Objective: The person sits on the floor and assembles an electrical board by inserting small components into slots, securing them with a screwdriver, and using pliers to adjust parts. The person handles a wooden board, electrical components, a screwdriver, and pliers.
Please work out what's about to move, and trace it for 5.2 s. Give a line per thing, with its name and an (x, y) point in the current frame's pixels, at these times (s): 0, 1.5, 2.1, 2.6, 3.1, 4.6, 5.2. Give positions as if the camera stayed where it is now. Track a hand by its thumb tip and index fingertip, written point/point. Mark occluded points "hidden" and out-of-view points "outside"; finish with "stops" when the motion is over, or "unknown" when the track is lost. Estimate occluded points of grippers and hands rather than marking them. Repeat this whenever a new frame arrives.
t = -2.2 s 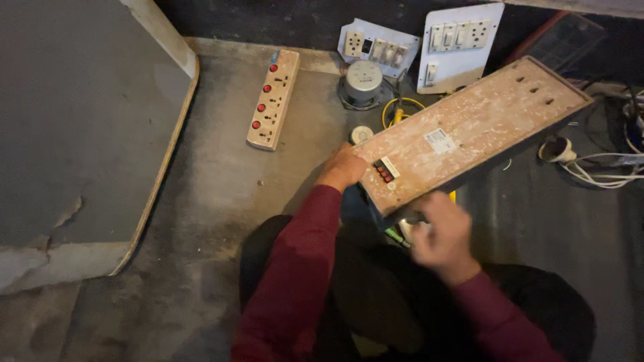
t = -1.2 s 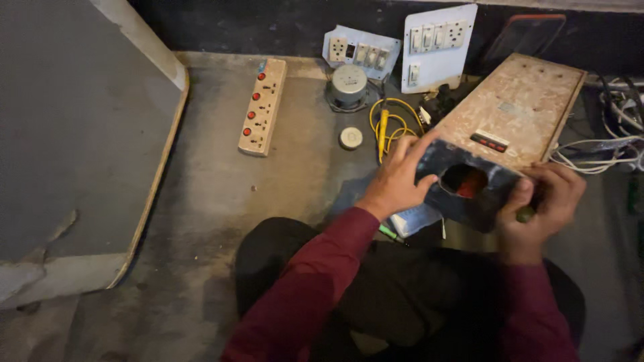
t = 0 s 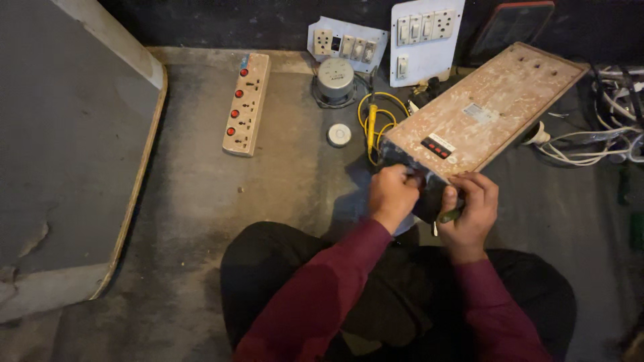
long wooden speaker box: (481, 121) (477, 124) (475, 111) (455, 159) (461, 155) (447, 148) (447, 135)
dark green-handled screwdriver: (450, 215) (507, 223) (462, 184) (464, 180) (423, 149) (478, 130) (413, 128)
small red-orange plastic piece: (415, 180) (387, 178) (168, 199) stops
left hand: (419, 177)/(414, 175) (376, 175)/(366, 159) (427, 197)/(427, 176) (340, 180)/(350, 163) (355, 163)/(357, 157) (340, 159)/(327, 136) (363, 184)/(364, 176)
right hand: (450, 184)/(455, 179) (504, 195)/(464, 185) (455, 169)/(457, 156) (444, 171)/(439, 167) (401, 151)/(393, 158) (458, 130)/(458, 135) (405, 144)/(410, 159)

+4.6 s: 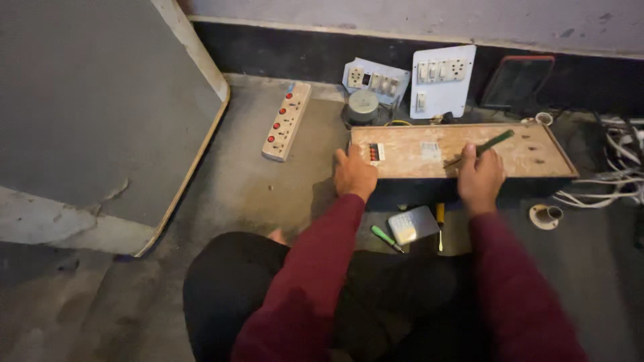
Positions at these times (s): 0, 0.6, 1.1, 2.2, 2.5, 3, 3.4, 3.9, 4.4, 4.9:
long wooden speaker box: (459, 159) (460, 144) (372, 163) (348, 166) (343, 158) stops
dark green-handled screwdriver: (486, 146) (431, 141) (339, 153) (370, 158) (357, 162) (359, 151) (357, 151) (347, 155) (346, 156) (341, 156)
left hand: (367, 163)/(358, 144) (385, 184)/(387, 177) (312, 208)/(306, 198) (329, 181)/(330, 161) (337, 156)/(338, 136) (345, 154)/(344, 136) (357, 163)/(353, 153) (351, 169)/(347, 158) (347, 170)/(350, 160) (351, 166)/(353, 156)
right hand: (469, 144)/(469, 151) (424, 152)/(427, 166) (335, 169)/(337, 179) (344, 175)/(349, 176) (341, 180)/(346, 175) (362, 152)/(361, 145) (348, 150)/(358, 141) (345, 150)/(347, 142) (348, 150)/(346, 141) (344, 149)/(337, 142)

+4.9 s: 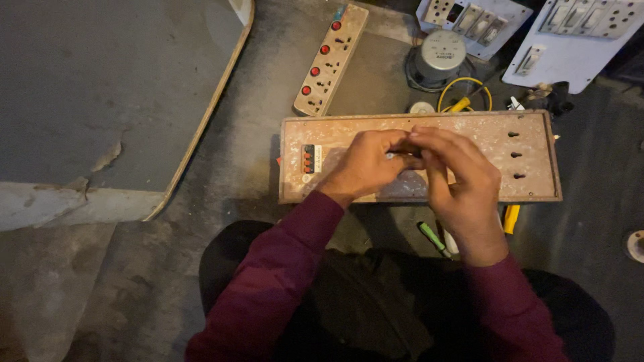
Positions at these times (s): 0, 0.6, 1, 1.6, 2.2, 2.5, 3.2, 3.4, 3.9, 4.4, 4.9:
dark green-handled screwdriver: (415, 151) (418, 151) (416, 151) (421, 151) (419, 149) (421, 150) (424, 150) (424, 151) (427, 147) (420, 150) (434, 144)
right hand: (427, 149)/(420, 137) (424, 155)/(420, 136) (424, 151)/(418, 130) (429, 151)/(423, 138) (413, 158)/(420, 143) (429, 151)/(424, 132) (424, 151)/(431, 130) (426, 148)/(424, 128) (425, 149)/(425, 126) (425, 148)/(426, 132) (428, 147)/(436, 121)

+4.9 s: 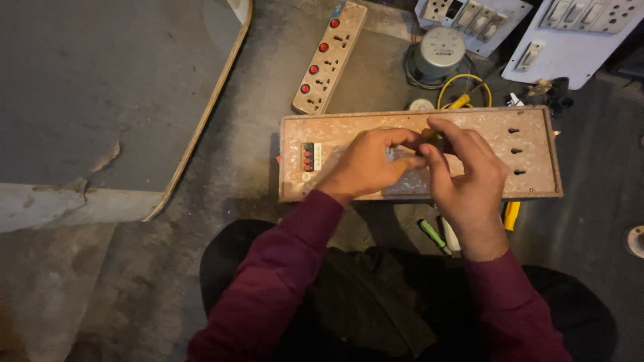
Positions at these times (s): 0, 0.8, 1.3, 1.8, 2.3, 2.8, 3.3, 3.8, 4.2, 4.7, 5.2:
dark green-handled screwdriver: (431, 143) (427, 142) (427, 144) (424, 148) (425, 146) (431, 143) (435, 144) (435, 147) (446, 142) (450, 142) (454, 143)
left hand: (421, 163)/(421, 144) (412, 157)/(428, 136) (415, 158)/(423, 146) (418, 162)/(421, 141) (417, 165)/(421, 141) (415, 166)/(412, 151) (417, 162)/(419, 149) (405, 161)/(409, 149) (391, 170)/(395, 166) (395, 172)/(393, 167) (394, 175)/(393, 168)
right hand: (425, 145)/(433, 119) (424, 150)/(428, 126) (423, 151)/(421, 128) (423, 150)/(422, 126) (422, 149)/(425, 126) (427, 147)/(430, 122) (425, 145)/(431, 117) (441, 143)/(447, 111) (455, 136)/(464, 115) (447, 139)/(469, 114) (450, 140)/(470, 125)

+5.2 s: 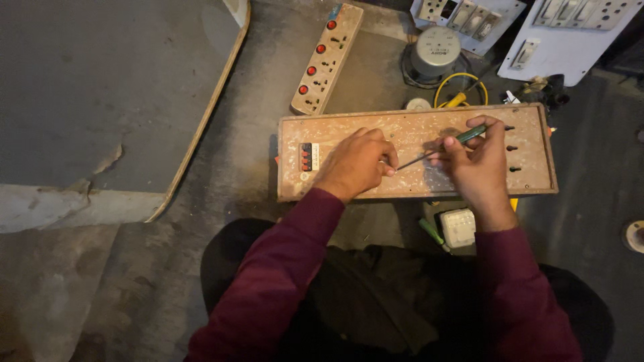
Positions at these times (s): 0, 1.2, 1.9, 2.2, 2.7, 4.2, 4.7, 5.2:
dark green-handled screwdriver: (453, 142) (431, 126) (402, 109) (401, 112) (408, 115) (426, 120) (422, 120) (416, 116)
left hand: (393, 174)/(392, 167) (387, 141)/(389, 131) (396, 124)/(402, 102) (407, 119)/(405, 112) (404, 119)/(409, 98) (424, 131)/(416, 114) (412, 132)/(420, 115) (408, 128)/(421, 116)
right hand: (449, 139)/(469, 123) (433, 124)/(452, 109) (408, 101)/(412, 83) (407, 105)/(404, 74) (423, 111)/(407, 97) (416, 113)/(429, 93) (419, 122)/(422, 84) (419, 119)/(418, 87)

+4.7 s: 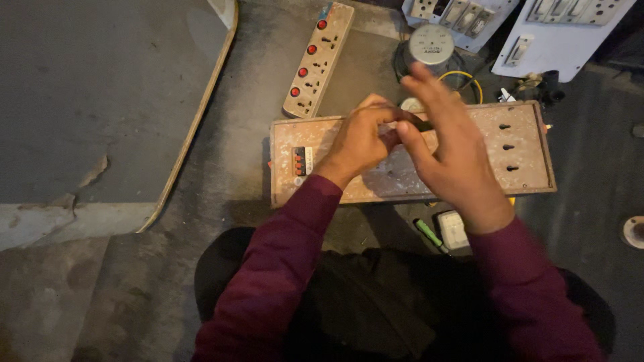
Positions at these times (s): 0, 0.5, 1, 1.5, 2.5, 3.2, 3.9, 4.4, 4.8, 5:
right hand: (412, 127)/(414, 88) (412, 123)/(410, 92) (417, 119)/(419, 104) (411, 132)/(422, 106) (414, 119)/(410, 95) (417, 121)/(408, 93) (412, 132)/(407, 108) (415, 132)/(413, 103) (416, 128)/(412, 104) (414, 133)/(414, 110)

